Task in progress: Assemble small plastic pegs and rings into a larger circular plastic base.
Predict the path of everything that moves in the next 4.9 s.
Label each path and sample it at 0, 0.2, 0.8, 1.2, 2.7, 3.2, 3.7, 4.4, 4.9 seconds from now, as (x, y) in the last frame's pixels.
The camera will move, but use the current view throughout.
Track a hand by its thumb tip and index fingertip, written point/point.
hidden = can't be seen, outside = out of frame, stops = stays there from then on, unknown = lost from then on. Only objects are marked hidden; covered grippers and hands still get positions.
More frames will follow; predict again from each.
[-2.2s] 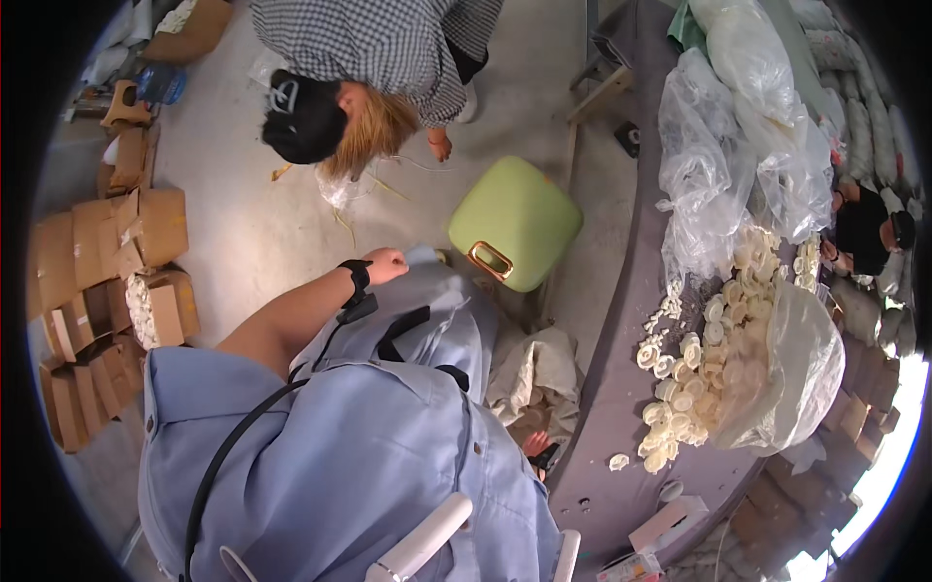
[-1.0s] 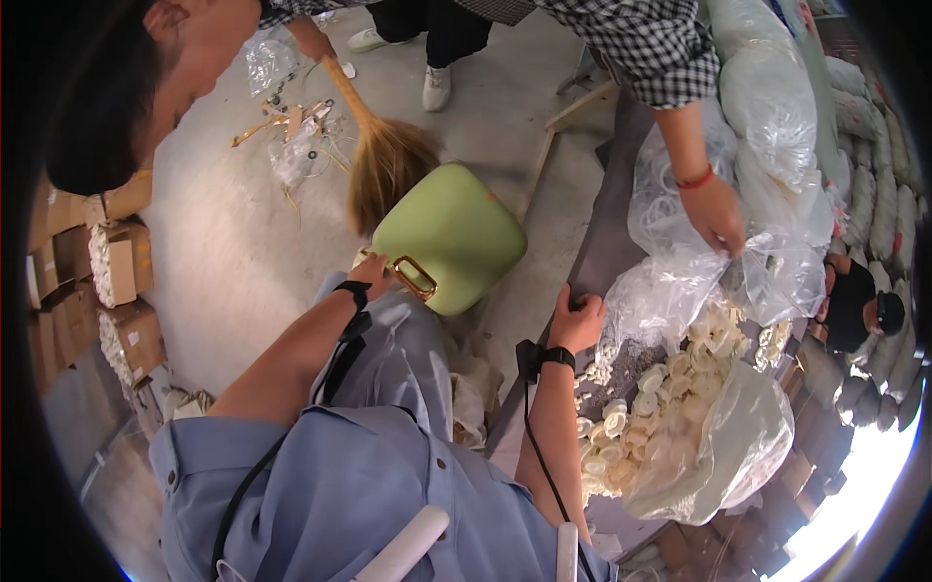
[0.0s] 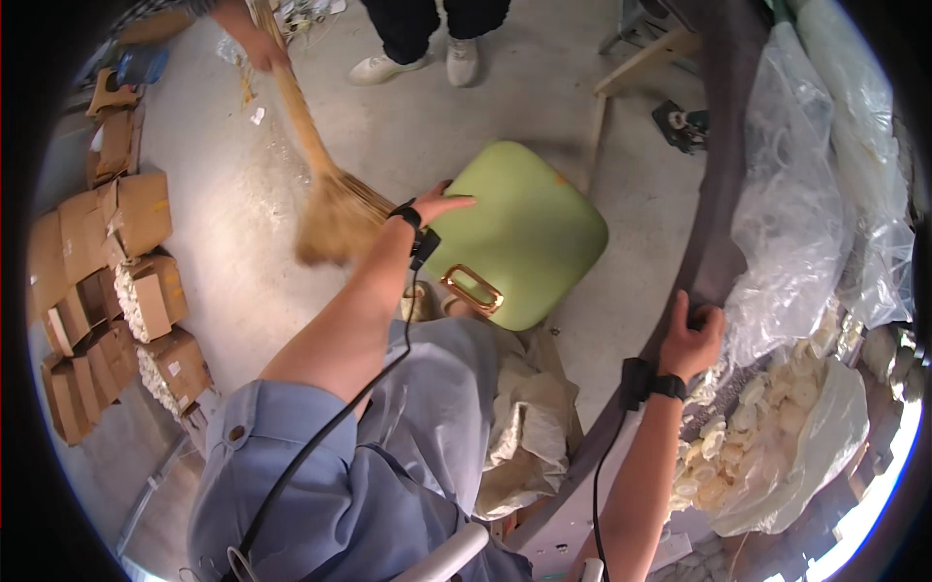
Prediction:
green plastic stool: (515, 233) (511, 233) (464, 258) (464, 256) (449, 208) (459, 203) (482, 180) hidden hidden
left hand: (471, 200)/(451, 184) (464, 198)/(442, 187) (400, 258)/(392, 263) (421, 249)/(392, 240) (496, 250)/(507, 194) (468, 209)/(447, 145) (483, 228)/(465, 173) (524, 106)/(504, 95) (634, 184)/(632, 175)
right hand: (680, 292)/(695, 318) (685, 291)/(698, 318) (679, 286)/(693, 313) (675, 288)/(689, 315) (664, 294)/(676, 315) (632, 312)/(637, 326) (657, 280)/(663, 279) (659, 304)/(665, 293) (701, 312)/(696, 325)

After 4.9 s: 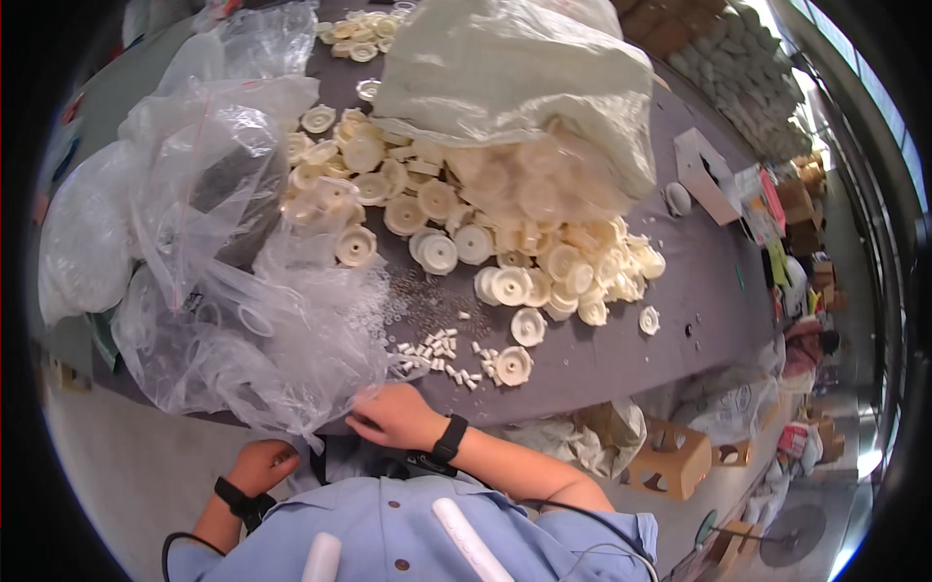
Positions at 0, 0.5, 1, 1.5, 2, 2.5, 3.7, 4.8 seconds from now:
left hand: (296, 464)/(292, 455) (279, 459)/(272, 447) (295, 440)/(289, 440) (317, 416)/(303, 423) (311, 396)/(310, 391) (326, 415)/(319, 418) (443, 332)/(449, 322) (423, 348)/(428, 331)
right hand: (353, 421)/(367, 417) (563, 360)/(570, 357) (558, 362)/(565, 359) (566, 344)/(566, 343) (565, 341)/(564, 342) (566, 340)/(565, 340) (519, 387)/(525, 377) (465, 317)/(467, 314)

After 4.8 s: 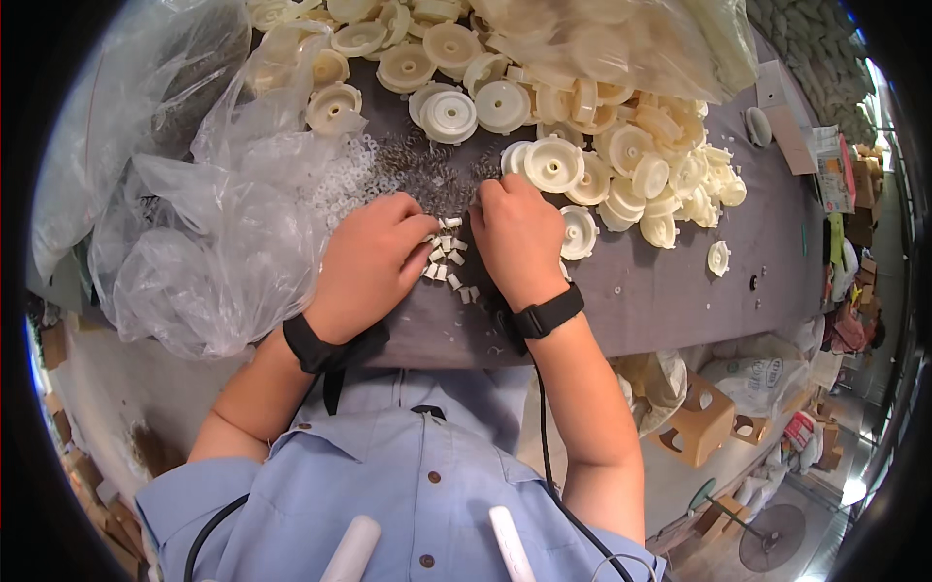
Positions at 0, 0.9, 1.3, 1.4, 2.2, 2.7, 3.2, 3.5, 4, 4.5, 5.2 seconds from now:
cream circular plastic base: (545, 284) (545, 284) (545, 284) (545, 284) (545, 284) (545, 284) (545, 284) (545, 284) (545, 284) (543, 281) (526, 309)
small white plastic peg: hidden hidden (490, 292) (481, 298) (492, 330) (511, 344) (513, 371) (505, 368) (528, 362) (556, 313) (515, 321)
small metal spring: hidden hidden hidden hidden (481, 332) (503, 339) hidden hidden hidden hidden hidden
white woven sack: (651, 390) (651, 390) (651, 390) (651, 390) (651, 390) (651, 390) (651, 390) (634, 384) (615, 395) stops
left hand: (421, 247)/(430, 223) (435, 238)/(439, 225) (426, 293)/(435, 280) (431, 302)/(443, 289) (471, 336)/(483, 325) (491, 337)/(502, 322) (507, 378)/(519, 362) (502, 374)/(513, 364) (514, 365)/(531, 354) (524, 280)/(536, 259) (512, 304)/(506, 293)
right hand: (489, 210)/(492, 206) (509, 289)/(492, 263) (493, 295)/(486, 263) (481, 302)/(480, 266) (501, 338)/(494, 310) (528, 345)/(504, 328) (522, 374)/(526, 351) (618, 368)/(622, 366) (566, 380)/(559, 373) (561, 322)/(555, 310) (520, 331)/(518, 315)

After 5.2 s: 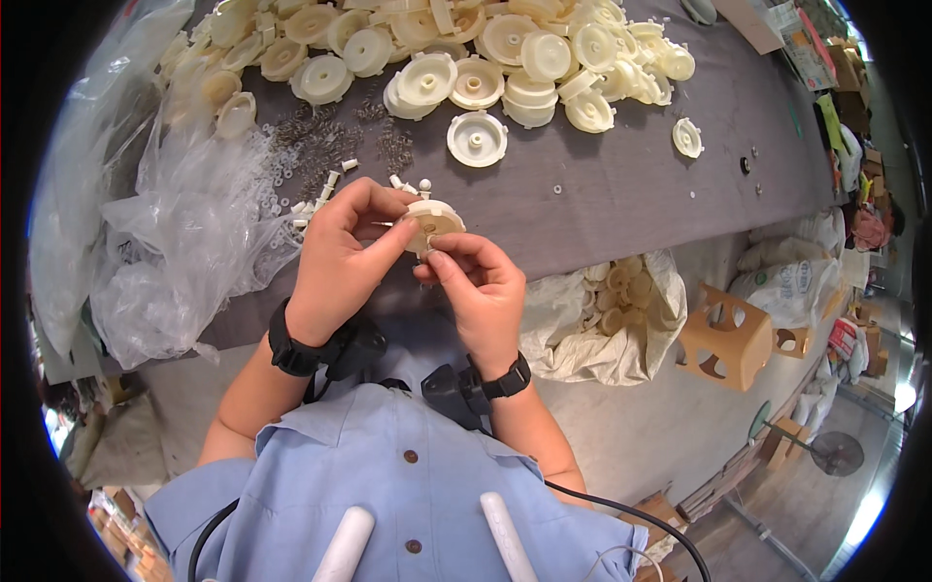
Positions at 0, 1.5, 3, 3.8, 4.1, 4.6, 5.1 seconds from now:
cream circular plastic base: (433, 228) (441, 197) (342, 325) (357, 335) (505, 315) hidden hidden
white circular plastic base: (476, 140) (476, 140) (476, 140) (476, 140) (476, 140) (476, 140) (413, 211)
left hand: (412, 226)/(404, 216) (246, 260)/(243, 237) (311, 306)/(317, 295) (331, 354)/(336, 333) (361, 336)/(377, 305) (327, 269)/(334, 255) (255, 241)/(253, 217)
right hand: (437, 256)/(434, 240) (446, 197)/(430, 183) (356, 324)/(336, 300) (378, 327)/(353, 308) (494, 325)/(511, 308) (496, 223)/(506, 190) (446, 215)/(444, 213)

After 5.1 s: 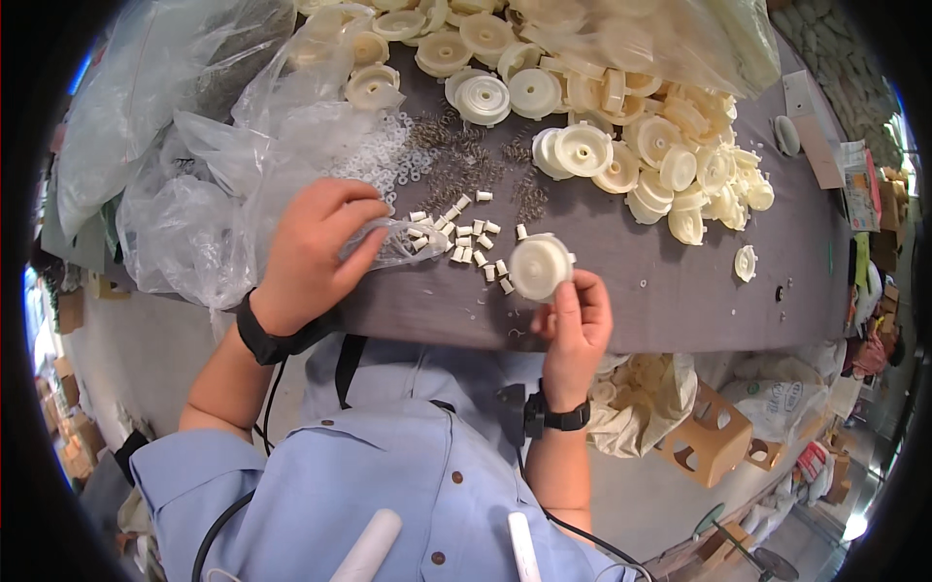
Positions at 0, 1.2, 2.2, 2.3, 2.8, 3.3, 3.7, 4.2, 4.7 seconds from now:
cream circular plastic base: hidden hidden (605, 394) (587, 408) (511, 313) (625, 220) (622, 226) (619, 234) (619, 234)
white circular plastic base: (540, 268) (426, 313) (466, 322) (540, 354) (500, 288) (500, 288) (546, 271) (484, 352) (369, 347)
left hand: (361, 232)/(371, 208) (384, 314)/(395, 264) (403, 318)/(417, 264) (449, 340)/(469, 289) (424, 337)/(435, 294) (268, 312)/(260, 289) (137, 263)/(133, 237) (206, 201)/(204, 190) (183, 198)/(181, 189)
right hand: (560, 279)/(555, 275) (630, 374)/(619, 368) (612, 386)/(623, 382) (597, 392)/(601, 382) (527, 300)/(533, 282) (603, 242)/(614, 234) (636, 248)/(643, 236) (613, 286)/(607, 256) (564, 274)/(560, 244)

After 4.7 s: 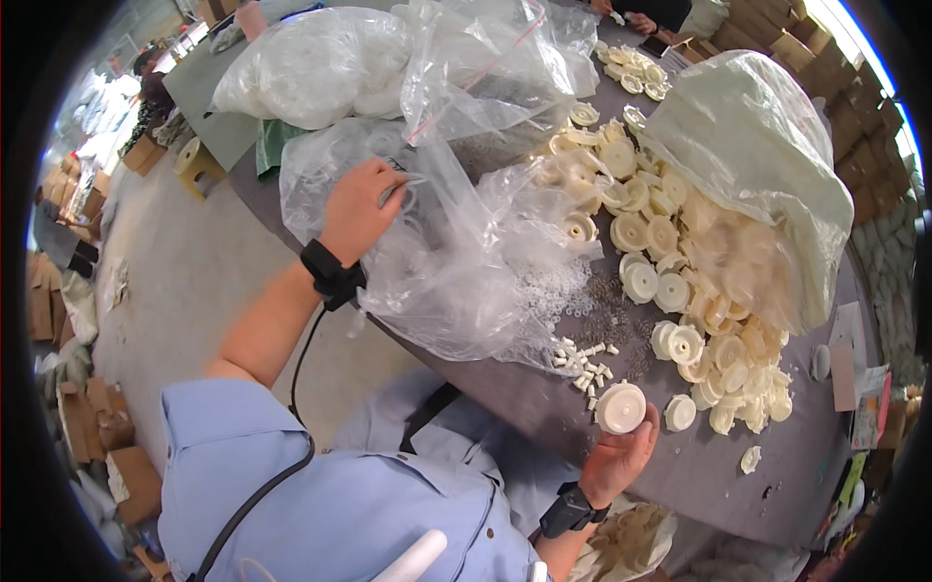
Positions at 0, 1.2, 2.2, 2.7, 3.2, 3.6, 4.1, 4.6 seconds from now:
white circular plastic base: (620, 409) (602, 422) hidden hidden hidden hidden hidden hidden
translucent plastic ring: (411, 183) (583, 413) hidden hidden hidden hidden hidden hidden
left hand: (400, 199)/(403, 191) (563, 390)/(564, 390) (574, 422)/(583, 417) (504, 355)/(532, 350) (380, 275)/(393, 256) (388, 244)/(382, 237) (398, 265)/(388, 264) (365, 223)/(363, 213)
right hand: (648, 423)/(650, 404) (585, 441)/(611, 420) (629, 539)/(639, 535) (674, 416)/(694, 416) (674, 418)/(691, 415) stops

